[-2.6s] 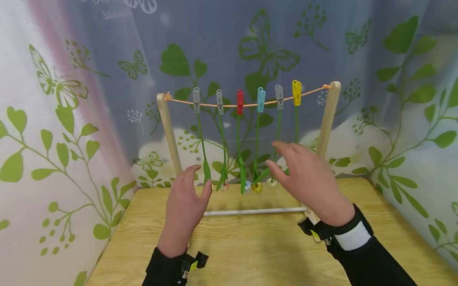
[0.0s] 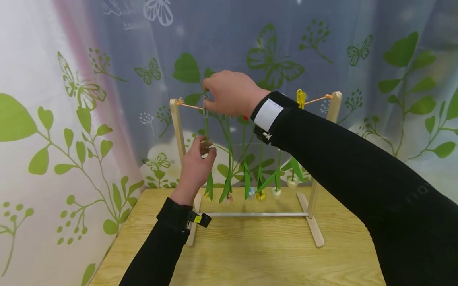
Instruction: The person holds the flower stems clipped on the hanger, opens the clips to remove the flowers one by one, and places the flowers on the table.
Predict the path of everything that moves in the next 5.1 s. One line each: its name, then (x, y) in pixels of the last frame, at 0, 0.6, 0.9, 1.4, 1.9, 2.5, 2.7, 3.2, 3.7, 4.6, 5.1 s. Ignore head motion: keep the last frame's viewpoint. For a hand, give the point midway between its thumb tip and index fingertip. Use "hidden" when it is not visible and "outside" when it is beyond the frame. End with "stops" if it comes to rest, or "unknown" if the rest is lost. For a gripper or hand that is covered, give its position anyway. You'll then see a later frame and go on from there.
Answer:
pale yellow tulip with green stem: (209, 164) (213, 162) (211, 161) (215, 163) (215, 165) (215, 168) (216, 169) (216, 171) (217, 174) (220, 177) (226, 177)
left hand: (213, 142) (211, 132) (212, 129) (212, 126) (213, 127) (213, 129) (214, 131) (214, 133) (217, 138) (220, 139) (225, 139)
right hand: (208, 101) (208, 106) (207, 106) (206, 107) (206, 109) (208, 107) (208, 106) (207, 109) (206, 108) (216, 106) (233, 145)

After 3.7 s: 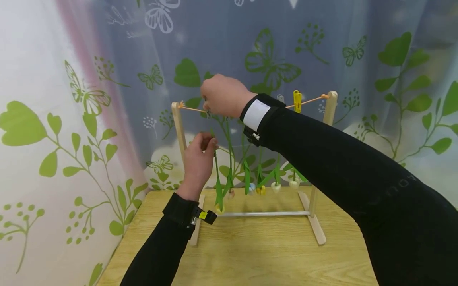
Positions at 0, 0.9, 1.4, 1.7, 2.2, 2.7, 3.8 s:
pale yellow tulip with green stem: (218, 174) (221, 177) (226, 177) (230, 175) (236, 173) (238, 175) (247, 172)
left hand: (217, 139) (220, 140) (224, 140) (228, 142) (227, 143) (223, 143) (218, 157)
right hand: (206, 110) (215, 109) (232, 146) (235, 168) (236, 181) (241, 185) (263, 181)

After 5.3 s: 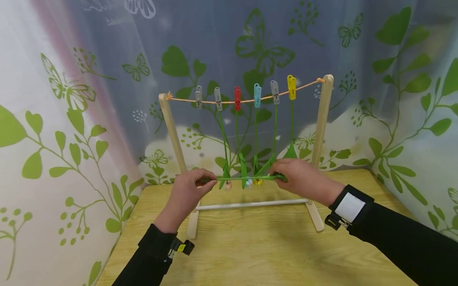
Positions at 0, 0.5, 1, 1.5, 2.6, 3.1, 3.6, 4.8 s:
pale yellow tulip with green stem: (250, 178) (252, 185) (253, 194) (255, 204) (256, 213) (256, 219) (255, 222) (258, 231)
left hand: (217, 180) (218, 188) (220, 195) (223, 204) (225, 214) (227, 219) (226, 223) (228, 230)
right hand: (271, 177) (270, 183) (271, 192) (271, 200) (271, 209) (272, 215) (270, 217) (272, 225)

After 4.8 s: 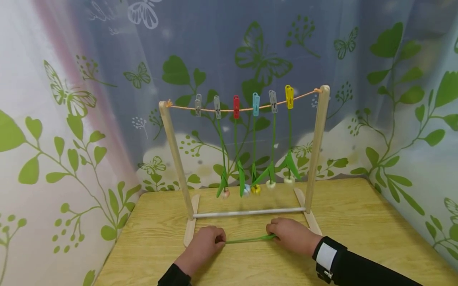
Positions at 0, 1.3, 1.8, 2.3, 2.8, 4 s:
left hand: (226, 238) (234, 231) (235, 220) (228, 200) (223, 171) (222, 129)
right hand: (270, 233) (258, 227) (254, 215) (250, 184) (237, 142) (216, 98)

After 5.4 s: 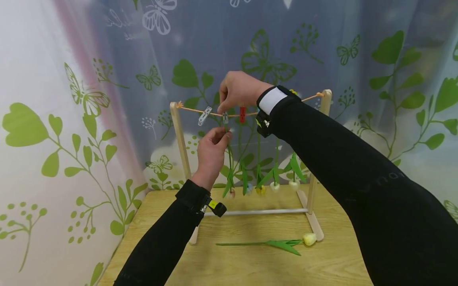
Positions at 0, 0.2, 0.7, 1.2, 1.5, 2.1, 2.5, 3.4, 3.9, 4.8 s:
pink tulip with green stem: (230, 162) (230, 162) (231, 162) (230, 170) (231, 170) (231, 171) (230, 171) (229, 175) (235, 177) (241, 175)
left hand: (231, 132) (232, 133) (233, 135) (231, 141) (231, 143) (232, 143) (231, 144) stops
right hand: (222, 113) (222, 112) (222, 112) (222, 113) (221, 114) (217, 105) (221, 99) (238, 116) (248, 164) (244, 191)

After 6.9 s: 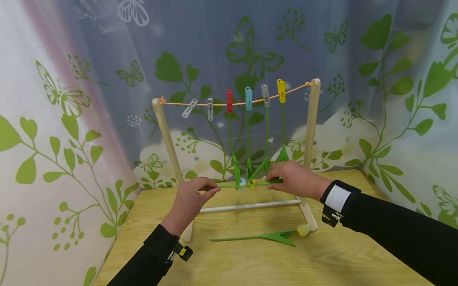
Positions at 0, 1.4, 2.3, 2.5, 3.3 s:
pink tulip with green stem: (247, 185) (247, 196) (247, 207) (248, 209) (250, 222)
left hand: (220, 188) (221, 199) (222, 209) (223, 212) (226, 224)
right hand: (265, 185) (265, 195) (264, 205) (265, 208) (267, 219)

